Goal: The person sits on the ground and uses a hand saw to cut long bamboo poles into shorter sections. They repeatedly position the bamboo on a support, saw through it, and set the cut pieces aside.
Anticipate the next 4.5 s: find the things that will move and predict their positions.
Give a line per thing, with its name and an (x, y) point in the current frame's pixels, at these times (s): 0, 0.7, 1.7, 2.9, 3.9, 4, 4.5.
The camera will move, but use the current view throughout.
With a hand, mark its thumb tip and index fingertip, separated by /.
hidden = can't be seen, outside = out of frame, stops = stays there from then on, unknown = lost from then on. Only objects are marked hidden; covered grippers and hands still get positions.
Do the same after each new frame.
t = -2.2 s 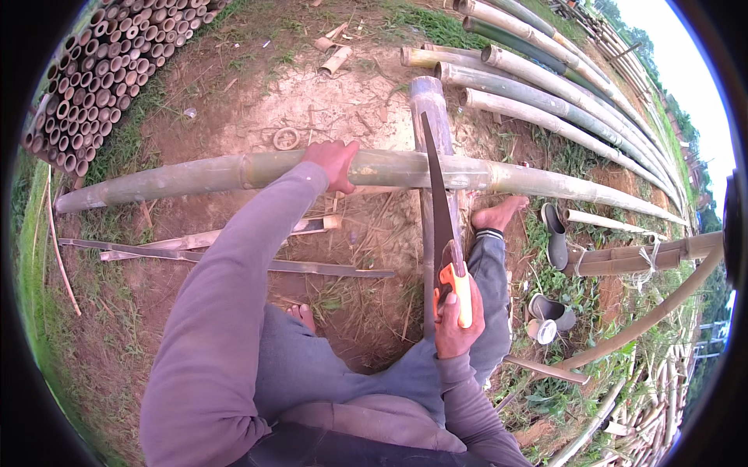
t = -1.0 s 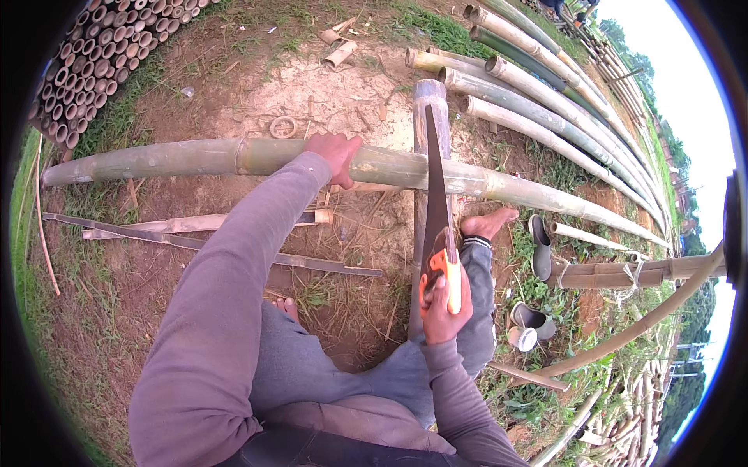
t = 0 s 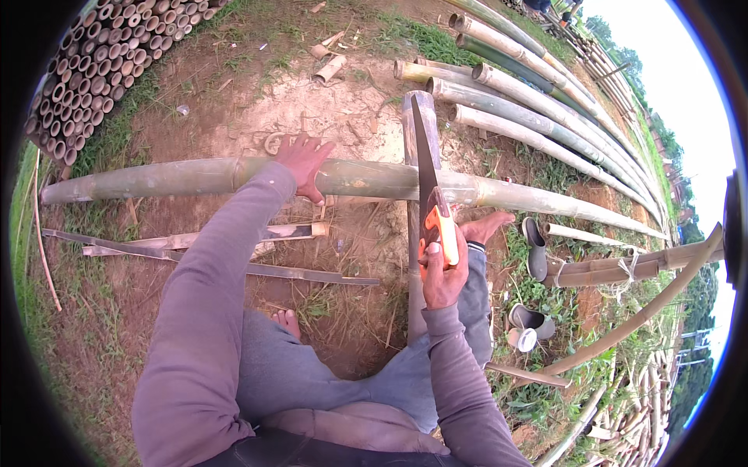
hand saw with orange handle: (430, 187) (431, 210) (433, 269) (429, 213) (431, 271) (428, 194) (425, 183)
left hand: (318, 193)/(327, 146) (313, 197)/(313, 163) (312, 197)/(314, 162) (312, 196)/(316, 160) (310, 199)/(314, 164) (311, 199)/(315, 161) (303, 192)/(309, 158)
right hand: (434, 240)/(452, 222) (441, 256)/(457, 240) (437, 330)/(454, 307) (439, 262)/(454, 244) (438, 314)/(453, 291) (436, 242)/(448, 226) (428, 232)/(448, 212)

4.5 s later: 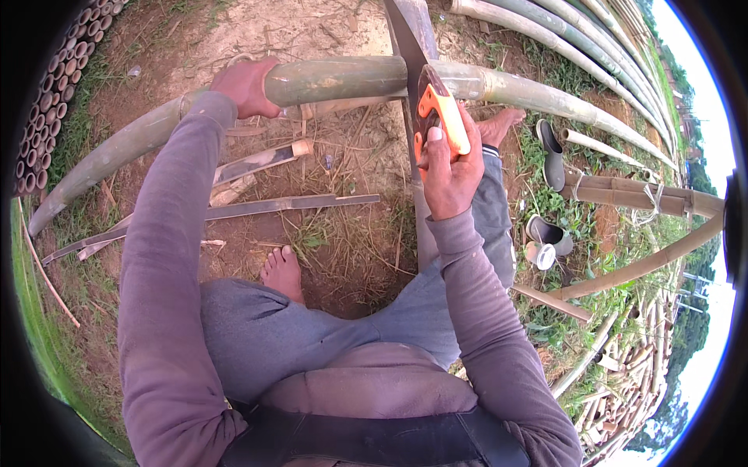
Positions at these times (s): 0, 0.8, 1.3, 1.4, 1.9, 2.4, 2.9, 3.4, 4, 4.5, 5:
hand saw with orange handle: (421, 76) (418, 57) (420, 70) (411, 49) (414, 57) (419, 90) (423, 125) (428, 157) (425, 115) (428, 151) (430, 181)
right hand: (431, 136)/(455, 110) (434, 86)/(442, 92) (446, 117)/(449, 119) (432, 80)/(435, 83) (433, 105)/(436, 105) (428, 149)/(432, 148) (425, 199)/(438, 190) (427, 245)/(448, 233) (429, 184)/(445, 175) (435, 236)/(452, 224) (435, 264)/(450, 253)

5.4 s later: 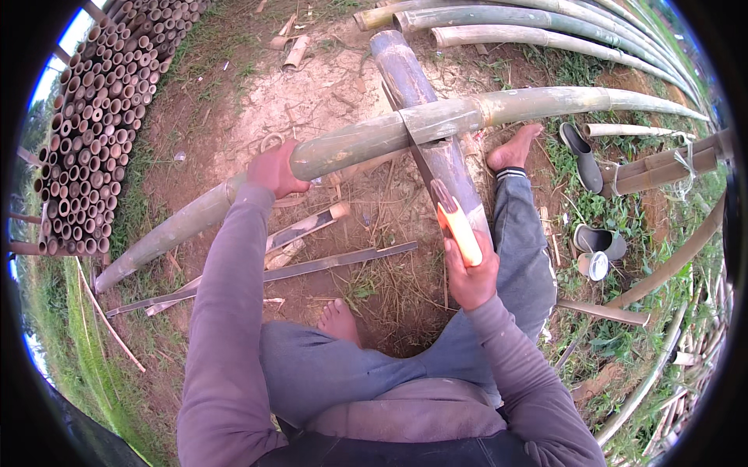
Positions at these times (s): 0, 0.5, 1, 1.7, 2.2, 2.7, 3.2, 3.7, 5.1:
hand saw with orange handle: (428, 175) (410, 130) (404, 116) (436, 207) (426, 183) (426, 179) (427, 188) (434, 211) (555, 226)
shorter green bamboo section: (217, 202) (214, 206) (218, 205) (222, 203) (221, 204) (222, 203) (223, 203) (224, 204) (220, 275)
left hand: (306, 188)/(296, 147) (308, 185)/(296, 145) (308, 188)/(297, 150) (309, 188)/(297, 150) (310, 188)/(299, 148) (310, 187)/(298, 147) (309, 188)/(298, 147) (310, 187)/(299, 147) (333, 287)/(320, 236)
right hand: (446, 248)/(457, 238) (424, 179)/(436, 172) (414, 153)/(424, 150) (457, 283)/(467, 273) (450, 247)/(456, 243) (447, 239)/(452, 232) (452, 251)/(460, 248) (459, 276)/(467, 273) (451, 218)/(441, 205)

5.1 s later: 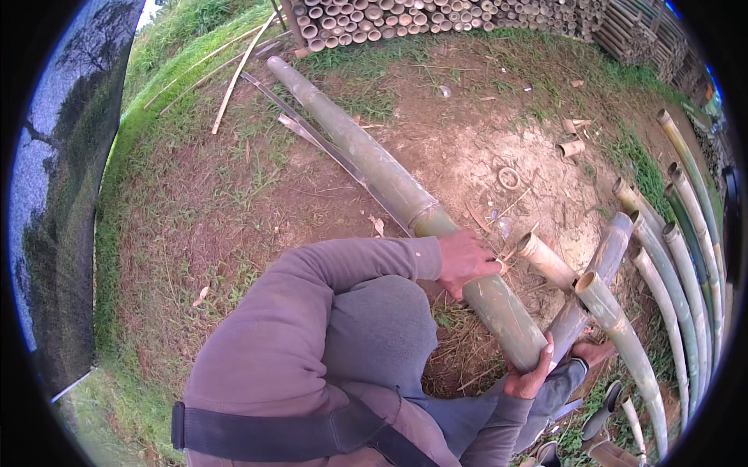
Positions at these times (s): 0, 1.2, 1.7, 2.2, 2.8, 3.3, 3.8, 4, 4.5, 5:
long green bamboo pole: (625, 341) (625, 341) (625, 341) (625, 341) (625, 341) (641, 373) (663, 375) (647, 362) (612, 318) (564, 286)
shorter green bamboo section: (403, 193) (303, 253) (217, 280) hidden hidden hidden hidden hidden hidden hidden
left hand: (457, 301)/(492, 270) (274, 235)/(282, 234) (268, 252)/(253, 250) (319, 213)/(309, 193) unknown
right hand: (553, 352)/(547, 338) (523, 298)/(512, 298) (421, 293)/(422, 301) (448, 355)/(454, 352) (460, 340)/(462, 338) (463, 337)/(465, 332) (498, 347)/(497, 341) (559, 368)/(554, 360) (597, 281)/(589, 273) (579, 336)/(609, 309)

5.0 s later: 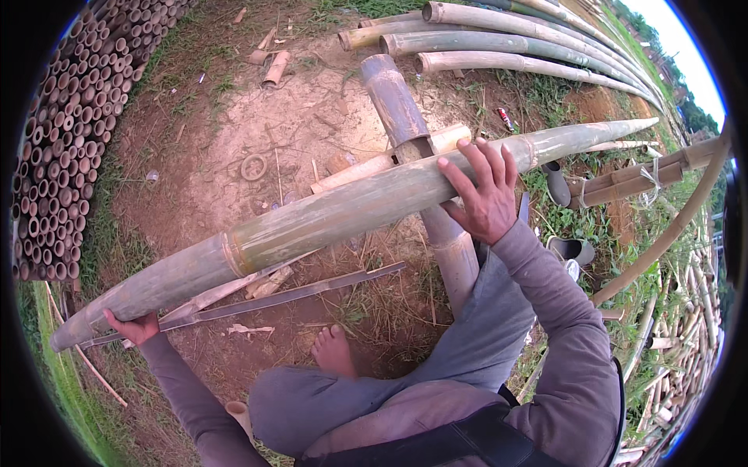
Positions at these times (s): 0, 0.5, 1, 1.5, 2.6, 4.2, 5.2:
hand saw with orange handle: (525, 210) (525, 210) hidden hidden hidden (519, 228) (489, 231)
long green bamboo pole: (380, 198) (335, 182) (350, 164) stops
long thin bamboo strip: (240, 307) (240, 307) (221, 313) (180, 325) (149, 289) (224, 222) (187, 244)
left hand: (105, 310)/(114, 291) (115, 303)/(128, 294) (238, 304)/(236, 312) (206, 304)/(214, 298) (171, 268)/(179, 259) (289, 223)/(266, 176) (295, 212)/(288, 176)
right hand: (451, 202)/(444, 160) (340, 199)/(329, 165) (341, 279)/(324, 252) (369, 284)/(355, 268) (335, 244)/(322, 225) (506, 252)/(508, 242) (463, 146)/(489, 126)

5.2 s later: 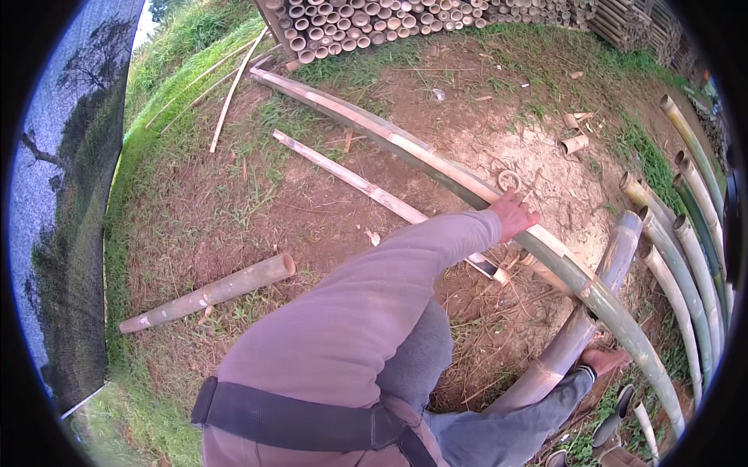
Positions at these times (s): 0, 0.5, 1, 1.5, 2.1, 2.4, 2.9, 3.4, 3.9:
hand saw with orange handle: (560, 395) (557, 373) (558, 349) (558, 346) (504, 350) stops
long thin bamboo strip: (427, 155) (450, 167) (426, 149) (427, 151) (455, 167) (458, 170) stops
thin bent twig: hidden (576, 220) (546, 212) stops
left hand: (505, 235)/(528, 213) (507, 236)/(530, 211) (529, 233)/(532, 219) (528, 235)/(531, 219) (526, 231)/(527, 219) stops
right hand: (608, 330)/(634, 336) (504, 438)/(511, 426) (521, 411)/(511, 402) (523, 411)/(513, 401) (455, 415)/(466, 403) (454, 414)/(465, 403) (453, 413)/(463, 402) (450, 409)/(456, 399) (451, 411)/(457, 400)

